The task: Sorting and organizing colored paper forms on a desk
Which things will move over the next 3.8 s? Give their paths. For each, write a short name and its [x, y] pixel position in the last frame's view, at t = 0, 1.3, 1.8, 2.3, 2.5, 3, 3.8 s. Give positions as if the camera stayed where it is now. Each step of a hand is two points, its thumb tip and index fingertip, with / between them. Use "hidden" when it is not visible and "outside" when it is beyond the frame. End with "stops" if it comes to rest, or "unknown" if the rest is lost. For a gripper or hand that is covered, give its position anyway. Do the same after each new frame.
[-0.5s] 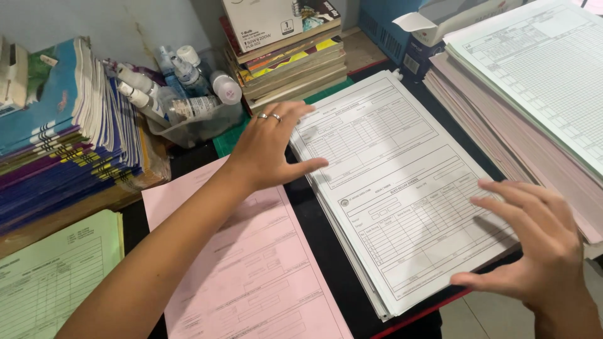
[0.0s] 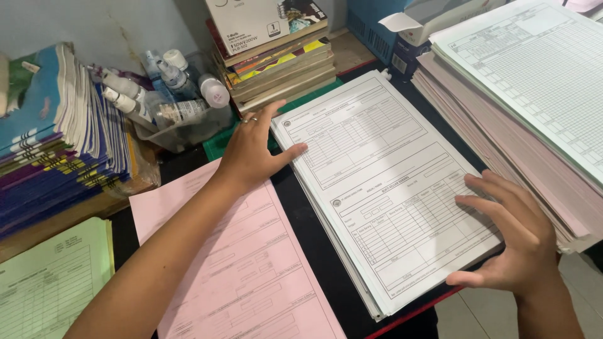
right hand: [442, 287]/[462, 200] [471, 221]/[481, 193] [471, 219]/[483, 190] [479, 211]/[481, 193] [486, 210]/[483, 194] [481, 209]/[479, 194] [480, 218]/[485, 188]

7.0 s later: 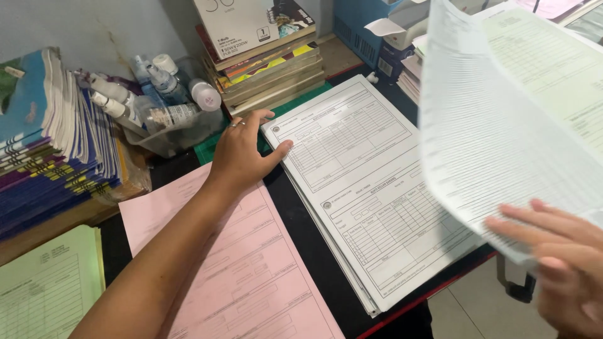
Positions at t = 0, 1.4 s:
pale blue grid form sheet: [499, 151] [401, 177]
right hand: [537, 252]/[500, 266] [460, 254]/[431, 241]

